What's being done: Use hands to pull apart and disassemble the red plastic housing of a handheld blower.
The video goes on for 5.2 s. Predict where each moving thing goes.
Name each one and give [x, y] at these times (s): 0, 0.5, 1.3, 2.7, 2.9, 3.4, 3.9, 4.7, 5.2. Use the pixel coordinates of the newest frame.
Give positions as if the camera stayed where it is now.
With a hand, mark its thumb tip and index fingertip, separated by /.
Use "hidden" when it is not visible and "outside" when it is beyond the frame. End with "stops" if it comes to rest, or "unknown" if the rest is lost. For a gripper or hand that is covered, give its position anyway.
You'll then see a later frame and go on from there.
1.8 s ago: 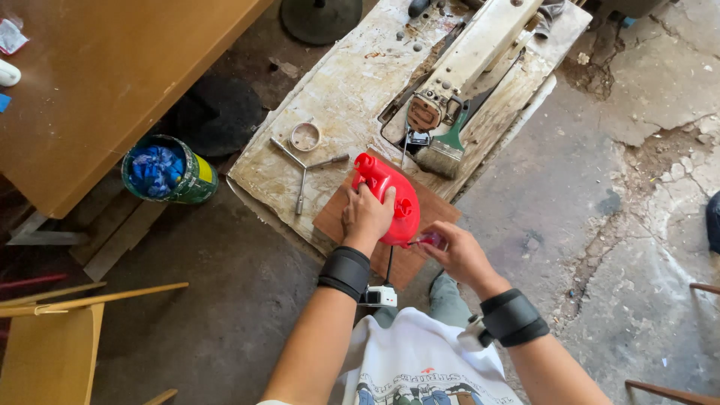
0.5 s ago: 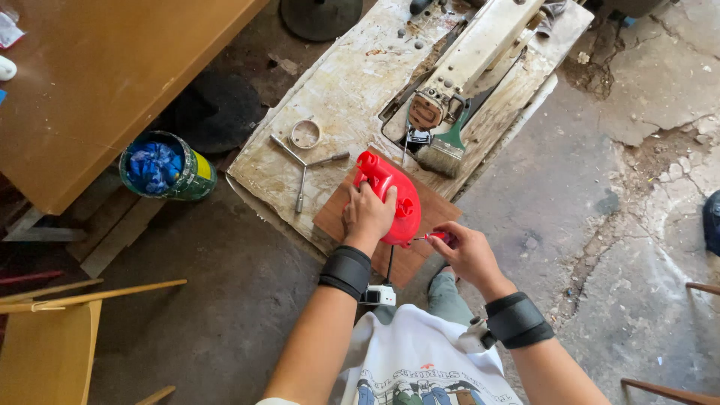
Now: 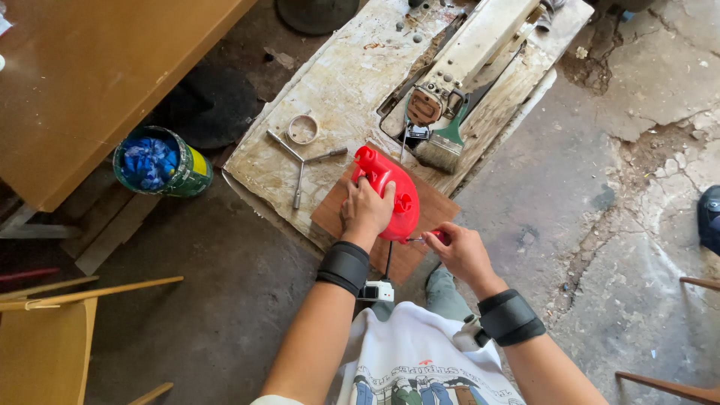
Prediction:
right hand: [424, 235]/[431, 238] [428, 245]/[425, 232] [426, 231]/[435, 246] [428, 228]/[433, 235] [427, 227]/[432, 235] [431, 237]/[424, 226] [431, 231]/[436, 233] [431, 223]/[435, 235] [430, 220]/[433, 236]

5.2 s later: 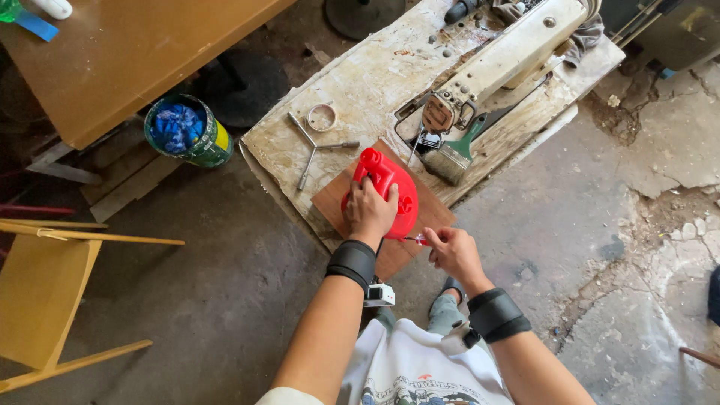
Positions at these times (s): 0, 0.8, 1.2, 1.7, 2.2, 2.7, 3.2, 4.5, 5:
right hand: [426, 229]/[428, 246] [425, 240]/[432, 239] [421, 238]/[427, 243] [421, 239]/[425, 251] [416, 242]/[426, 253] [416, 249]/[427, 247] [417, 248]/[426, 255] [422, 241]/[427, 246] [424, 235]/[428, 253]

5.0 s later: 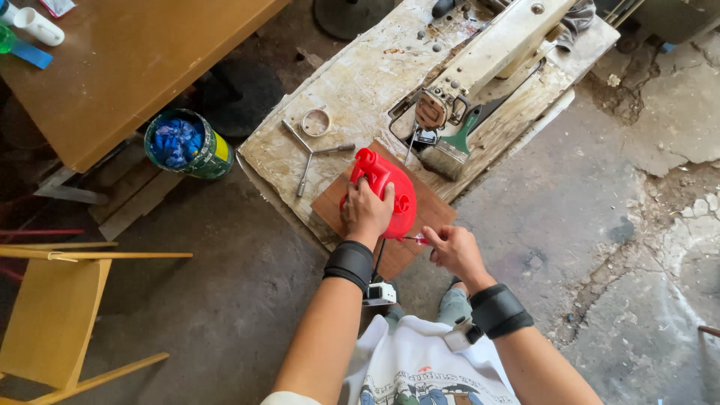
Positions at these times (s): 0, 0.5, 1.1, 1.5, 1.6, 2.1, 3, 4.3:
small red-handled screwdriver: [421, 239] [432, 231] [424, 238] [420, 237] [421, 236] [440, 237] [412, 237] [410, 204]
left hand: [391, 185]/[367, 181] [392, 185]/[368, 182] [392, 186]/[367, 183] [391, 186]/[367, 182] [392, 186]/[368, 182] [391, 187]/[368, 181] [391, 192]/[366, 182] [385, 199]/[363, 190]
right hand: [424, 229]/[429, 247] [427, 235]/[434, 233] [423, 233]/[428, 244] [424, 226]/[431, 246] [424, 223]/[431, 246] [435, 238]/[443, 235] [406, 240]/[411, 237] [410, 208]/[410, 201]

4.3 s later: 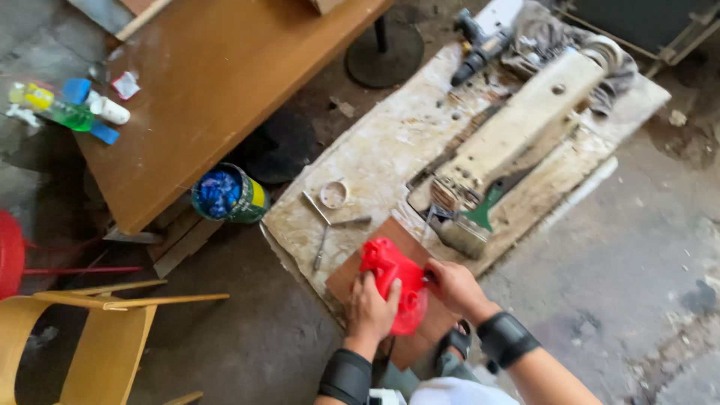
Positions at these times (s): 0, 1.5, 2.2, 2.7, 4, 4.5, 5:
small red-handled screwdriver: [429, 278] [452, 289] [441, 289] [443, 289] [439, 278] [437, 281] [433, 271]
right hand: [428, 283]/[429, 275] [441, 290]/[446, 293] [438, 290]/[440, 285] [435, 282]/[437, 296] [430, 276]/[434, 292] [430, 277]/[429, 291] [425, 271]/[428, 283]

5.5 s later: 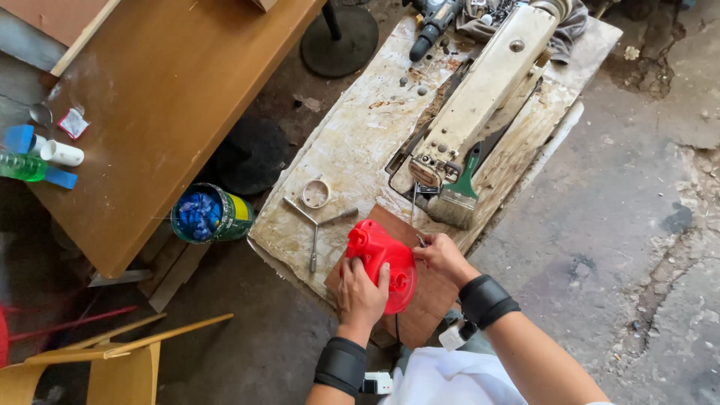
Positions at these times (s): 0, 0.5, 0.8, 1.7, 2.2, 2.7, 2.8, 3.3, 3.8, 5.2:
red handheld blower: [382, 264] [384, 266] [378, 265] [380, 272] [384, 253] [401, 245] [399, 241] [400, 246] [405, 246] [404, 240]
small red-handled screwdriver: [421, 242] [421, 250] [394, 208] [345, 175] [457, 270] [430, 284] [427, 282] [431, 289] stops
left hand: [386, 264]/[362, 257] [387, 264]/[364, 258] [386, 268]/[360, 260] [389, 279]/[357, 267] [390, 248]/[369, 241] [413, 245]/[386, 246] [414, 247]/[387, 248] [414, 247]/[393, 251] [417, 245]/[396, 250] [420, 243]/[397, 244]
right hand: [412, 248]/[415, 254] [417, 252]/[422, 252] [384, 215]/[393, 215] [343, 185]/[343, 184] [451, 277]/[449, 259] [424, 288]/[425, 278] [420, 290]/[422, 280] [422, 292]/[424, 284] [429, 303]/[422, 290] [424, 295]/[421, 279]

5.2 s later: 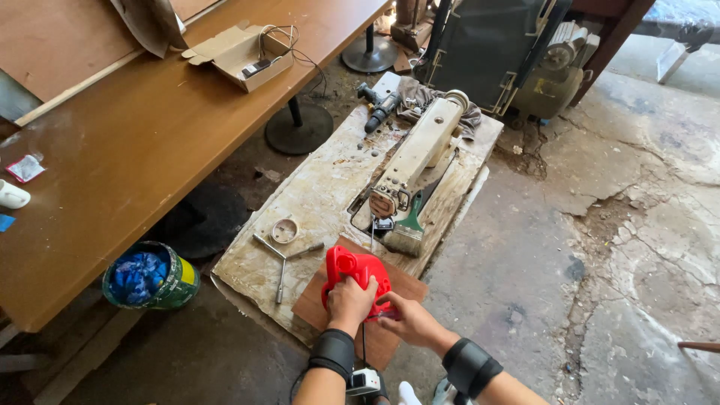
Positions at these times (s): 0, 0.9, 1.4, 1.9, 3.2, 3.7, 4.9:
right hand: [381, 321]/[377, 308] [378, 323]/[380, 312] [379, 304]/[381, 317] [394, 301]/[395, 304] [395, 302]/[396, 307] [392, 299]/[393, 308] [391, 302]/[400, 312]

